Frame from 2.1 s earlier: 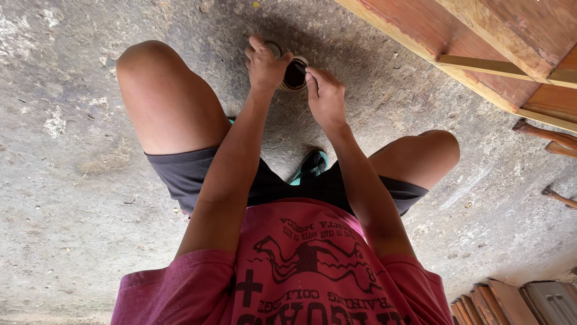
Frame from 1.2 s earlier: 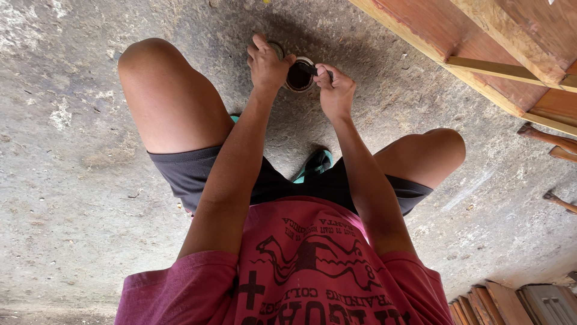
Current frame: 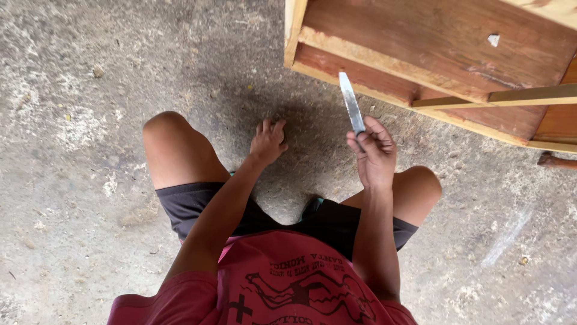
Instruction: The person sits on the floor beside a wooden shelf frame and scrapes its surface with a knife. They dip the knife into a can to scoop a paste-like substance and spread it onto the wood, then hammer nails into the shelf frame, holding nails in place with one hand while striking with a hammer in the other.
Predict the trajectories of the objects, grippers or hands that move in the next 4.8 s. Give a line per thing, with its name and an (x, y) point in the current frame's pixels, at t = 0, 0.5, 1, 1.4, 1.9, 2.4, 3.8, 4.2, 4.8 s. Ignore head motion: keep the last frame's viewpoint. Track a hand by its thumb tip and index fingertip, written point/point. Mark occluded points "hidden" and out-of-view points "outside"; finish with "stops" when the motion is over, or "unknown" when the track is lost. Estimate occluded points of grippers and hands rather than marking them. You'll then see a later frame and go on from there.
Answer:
small yellow-labelled tin can: (280, 141) (273, 132) (265, 67) (276, 60) (263, 60) (265, 69) stops
knife with dark handle: (354, 112) (359, 118) (365, 139) (365, 116) (320, 82) (311, 77) (340, 68) (349, 73) (343, 70)
round metal can lid: (264, 125) (270, 131) (259, 64) (275, 60) (262, 63) (259, 73) stops
left hand: (291, 143)/(285, 112) (276, 148)/(277, 115) (273, 81)/(255, 45) (288, 81)/(272, 38) (278, 82)/(256, 38) (276, 91)/(258, 49) stops
right hand: (364, 133)/(366, 120) (356, 136)/(354, 130) (365, 150)/(363, 140) (367, 123)/(365, 110) (317, 90)/(321, 73) (307, 74)/(315, 60) (351, 89)/(344, 70) (353, 88)/(350, 72) (358, 90)/(348, 70)

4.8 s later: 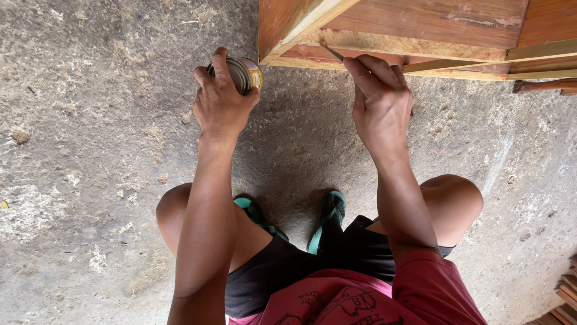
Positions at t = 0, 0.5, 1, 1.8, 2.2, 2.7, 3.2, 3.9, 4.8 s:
small yellow-labelled tin can: (243, 76) (237, 76) (241, 76) (230, 83) (230, 85) (226, 86) (230, 87) (225, 88) (230, 87)
knife with dark handle: (341, 58) (342, 50) (346, 48) (292, 68) (285, 66) (289, 71) (280, 62) (286, 55) (278, 59)
round metal can lid: (232, 77) (226, 78) (230, 78) (217, 86) (216, 87) (212, 88) (216, 90) (213, 91) (217, 89)
left hand: (255, 93)/(221, 48) (250, 93)/(215, 49) (251, 94)/(216, 49) (242, 102)/(205, 55) (240, 104)/(204, 58) (238, 105)/(202, 59) (241, 107)/(205, 60) (237, 109)/(200, 61) (242, 106)/(207, 60)
right hand: (362, 77)/(349, 58) (362, 74)/(349, 55) (371, 68)/(349, 52) (288, 77)/(295, 59) (276, 64)/(288, 52) (281, 75)/(292, 60) (271, 59)/(282, 47) (283, 71)/(289, 53) (278, 75)/(282, 58)

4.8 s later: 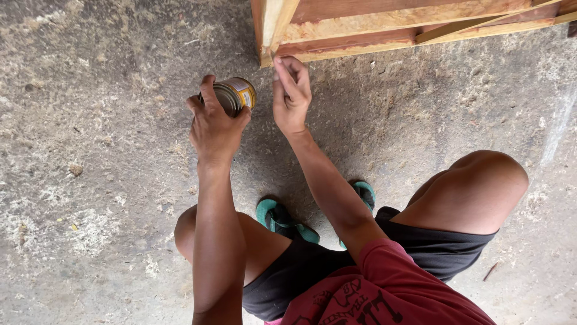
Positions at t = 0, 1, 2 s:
small yellow-labelled tin can: (234, 96) (230, 92) (245, 79)
knife with dark handle: (274, 60) (285, 83) (315, 80)
round metal can lid: (222, 100) (219, 95) (240, 82)
left hand: (248, 112)/(208, 75) (246, 107)/(203, 71) (257, 92)/(224, 81)
right hand: (279, 74)/(277, 57) (289, 91)/(282, 77) (310, 78)/(290, 74)

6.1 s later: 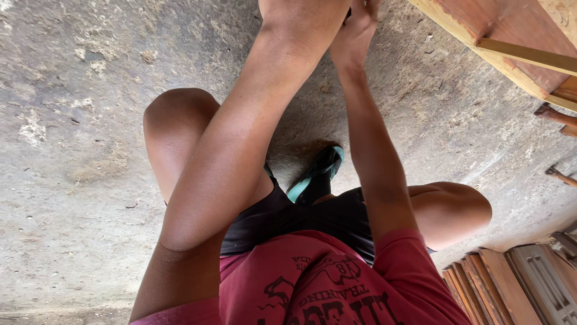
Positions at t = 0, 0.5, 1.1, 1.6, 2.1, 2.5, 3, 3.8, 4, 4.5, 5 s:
small yellow-labelled tin can: hidden hidden outside outside outside (307, 45) (296, 47) (296, 44) stops
knife with dark handle: hidden (355, 20) (471, 40) (488, 4) (462, 34) outside outside outside outside outside outside
round metal can lid: hidden hidden outside outside outside (303, 41) (293, 44) (295, 41) (294, 40) (295, 41) (291, 36)

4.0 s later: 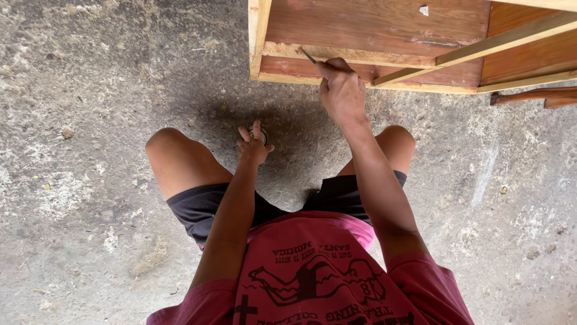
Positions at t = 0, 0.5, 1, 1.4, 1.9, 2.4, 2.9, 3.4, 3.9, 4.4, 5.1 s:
small yellow-labelled tin can: (259, 137) (259, 137) (256, 137) (255, 138) (250, 137) (247, 138) (246, 141) (247, 140) (254, 136) (381, 44) (380, 53)
knife with dark handle: (313, 60) (317, 66) (305, 75) (329, 109) (320, 101) (293, 115) (277, 124) (274, 126) (324, 103) (351, 109) (352, 107)
round metal can lid: (257, 136) (257, 137) (253, 135) (251, 136) (244, 135) (242, 137) (239, 140) (240, 142) (244, 134) (373, 35) (380, 40)
left hand: (276, 144)/(255, 114) (276, 145)/(256, 114) (274, 145)/(254, 116) (270, 145)/(250, 116) (262, 141)/(241, 110) (256, 144)/(238, 108) (251, 151)/(240, 116) (252, 150)/(242, 119) (254, 149)/(253, 115) (359, 65)/(398, 25) (376, 57)/(385, 35)
right hand: (327, 77)/(319, 63) (332, 79)/(321, 65) (321, 86)/(307, 69) (331, 111)/(331, 99) (323, 106)/(322, 96) (301, 124)/(296, 109) (283, 132)/(279, 119) (279, 131)/(276, 119) (325, 109)/(320, 108) (348, 109)/(347, 108) (358, 97)/(356, 95)

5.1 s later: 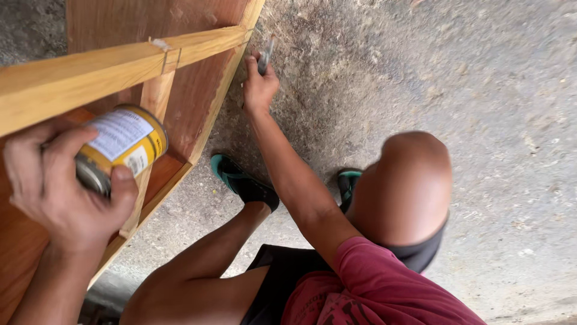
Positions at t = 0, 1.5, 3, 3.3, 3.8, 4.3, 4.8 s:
small yellow-labelled tin can: (121, 146) (89, 170) (84, 172) (83, 172) (93, 168) (105, 161) (131, 127)
knife with dark handle: (264, 60) (236, 72) (231, 67) (229, 71) (253, 23) (251, 31) outside
round metal can lid: (88, 173) (58, 210) (47, 213) (45, 213) (55, 205) (79, 196) (117, 146)
left hand: (118, 169)/(89, 146) (96, 203)/(46, 179) (91, 205)/(29, 178) (86, 203)/(27, 176) (86, 193)/(42, 173) (104, 187)/(71, 167) (149, 131)/(91, 126)
right hand: (252, 47)/(253, 41) (235, 78)/(238, 68) (228, 76)/(232, 62) (227, 80)/(231, 65) (251, 36)/(257, 21) (259, 27)/(260, 16) (198, 5)/outside

